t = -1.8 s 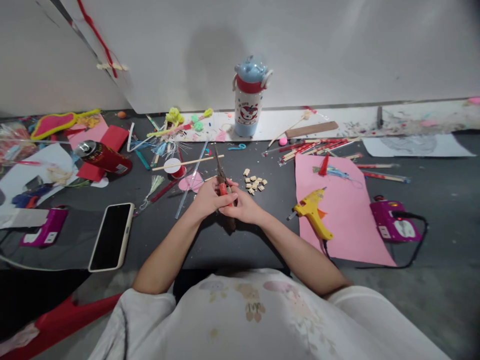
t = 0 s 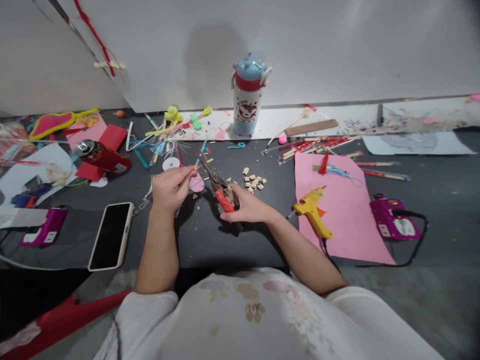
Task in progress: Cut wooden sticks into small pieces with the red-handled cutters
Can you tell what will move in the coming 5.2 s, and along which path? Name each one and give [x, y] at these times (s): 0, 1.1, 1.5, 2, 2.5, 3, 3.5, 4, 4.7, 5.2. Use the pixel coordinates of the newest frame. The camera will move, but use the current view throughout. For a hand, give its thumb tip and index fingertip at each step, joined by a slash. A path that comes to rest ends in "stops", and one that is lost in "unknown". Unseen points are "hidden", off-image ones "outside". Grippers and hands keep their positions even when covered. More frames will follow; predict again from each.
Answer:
red-handled cutters: [219, 190] [223, 182] [223, 183] [226, 180] [218, 191] [218, 192] [222, 183] [223, 182] [222, 183] [226, 180]
left hand: [194, 175]/[197, 169] [237, 196]/[235, 181] [236, 195]/[233, 182] [222, 182]/[216, 168] [196, 175]/[198, 165] [196, 176]/[200, 169] [205, 176]/[205, 168] [239, 196]/[237, 181] [239, 198]/[236, 184] [214, 177]/[209, 166]
right hand: [221, 218]/[227, 200] [220, 207]/[219, 188] [220, 206]/[218, 187] [220, 202]/[227, 192] [219, 217]/[228, 201] [220, 220]/[226, 200] [218, 207]/[229, 198] [220, 207]/[220, 192] [221, 209]/[219, 187] [221, 200]/[231, 193]

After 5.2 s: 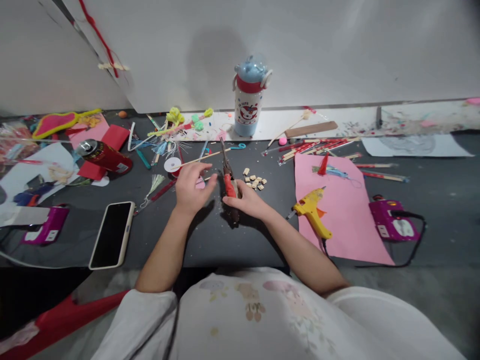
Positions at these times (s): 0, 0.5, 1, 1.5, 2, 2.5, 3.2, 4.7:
red-handled cutters: [227, 180] [217, 190] [218, 192] [218, 192] [218, 188] [228, 179] [227, 180] [219, 191]
long thin wooden stick: [196, 160] [196, 168] [197, 169] [196, 170] [197, 168] [199, 155] [199, 155] [198, 170]
left hand: [215, 177]/[210, 166] [198, 175]/[201, 171] [200, 175]/[200, 171] [199, 175]/[201, 172] [202, 173]/[204, 165] [235, 191]/[234, 184] [236, 193]/[235, 181] [200, 173]/[201, 170]
right hand: [222, 200]/[231, 193] [220, 217]/[227, 201] [221, 219]/[229, 200] [220, 219]/[228, 201] [219, 212]/[228, 201] [222, 202]/[225, 192] [221, 202]/[224, 190] [221, 218]/[228, 201]

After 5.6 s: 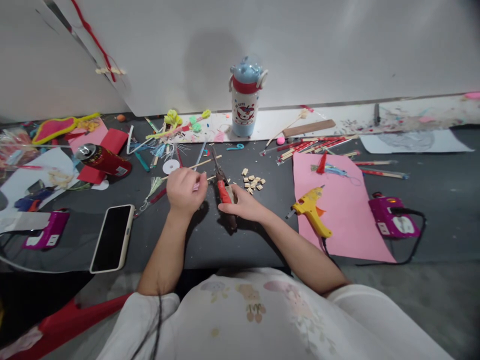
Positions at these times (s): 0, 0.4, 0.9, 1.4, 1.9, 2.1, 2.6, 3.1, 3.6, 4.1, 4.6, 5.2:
left hand: [206, 175]/[203, 181] [236, 196]/[233, 180] [240, 198]/[237, 186] [240, 196]/[236, 185] [204, 174]/[204, 169] [203, 173]/[203, 165] [201, 175]/[202, 169] [197, 175]/[201, 172] [202, 173]/[202, 165] [233, 196]/[231, 182] stops
right hand: [217, 207]/[227, 199] [221, 207]/[221, 193] [221, 210]/[221, 201] [221, 208]/[219, 200] [218, 206]/[228, 200] [218, 208]/[227, 201] [219, 210]/[230, 201] [220, 214]/[228, 200] [220, 207]/[230, 200] [219, 208]/[221, 194] [219, 208]/[220, 178] [218, 207]/[218, 184]

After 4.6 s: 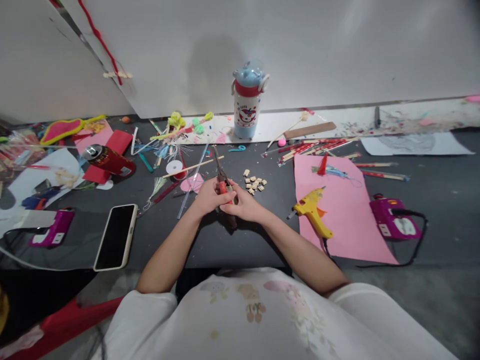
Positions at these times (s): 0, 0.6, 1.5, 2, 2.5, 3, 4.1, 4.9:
left hand: [236, 194]/[231, 188] [236, 194]/[234, 186] [205, 173]/[205, 170] [204, 173]/[205, 169] [204, 173]/[206, 169] [203, 174]/[204, 170] [201, 175]/[200, 171] [200, 175]/[199, 171]
right hand: [221, 208]/[222, 179] [220, 207]/[220, 184] [221, 210]/[230, 200] stops

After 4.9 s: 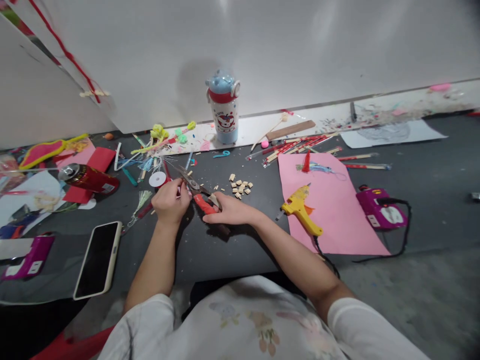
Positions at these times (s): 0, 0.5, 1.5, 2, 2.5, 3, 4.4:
red-handled cutters: [199, 197] [199, 197] [199, 197] [199, 198] [200, 201] [203, 201] [209, 190]
left hand: [183, 185]/[183, 181] [183, 185]/[183, 180] [183, 183]/[182, 179] [184, 183]/[183, 180] [185, 184]/[185, 180] [183, 186]/[187, 183] [221, 201]/[221, 190]
right hand: [203, 222]/[213, 207] [203, 221]/[213, 208] [204, 219]/[216, 214] [204, 220]/[218, 215] [205, 225]/[215, 215] [205, 229]/[213, 210] [206, 214]/[207, 196]

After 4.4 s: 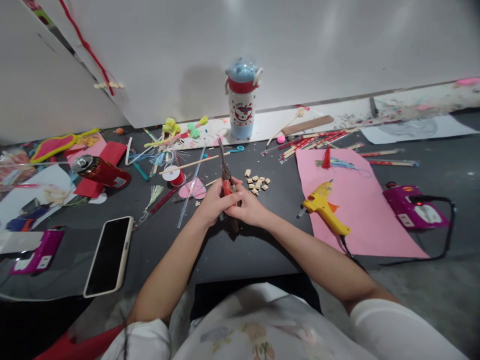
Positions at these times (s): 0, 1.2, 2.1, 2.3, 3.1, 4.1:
red-handled cutters: [227, 183] [224, 181] [240, 173] [241, 174] [235, 175] [253, 166]
long thin wooden stick: [199, 161] hidden hidden hidden hidden [208, 187]
left hand: [242, 193]/[239, 183] [242, 187]/[237, 183] [208, 176]/[210, 177] [158, 161]/[159, 163] [161, 162]/[158, 166] [199, 197]/[196, 197]
right hand: [223, 209]/[223, 190] [225, 202]/[221, 188] [231, 196]/[231, 189] [229, 203]/[232, 190] [224, 211]/[227, 195] [235, 189]/[242, 178]

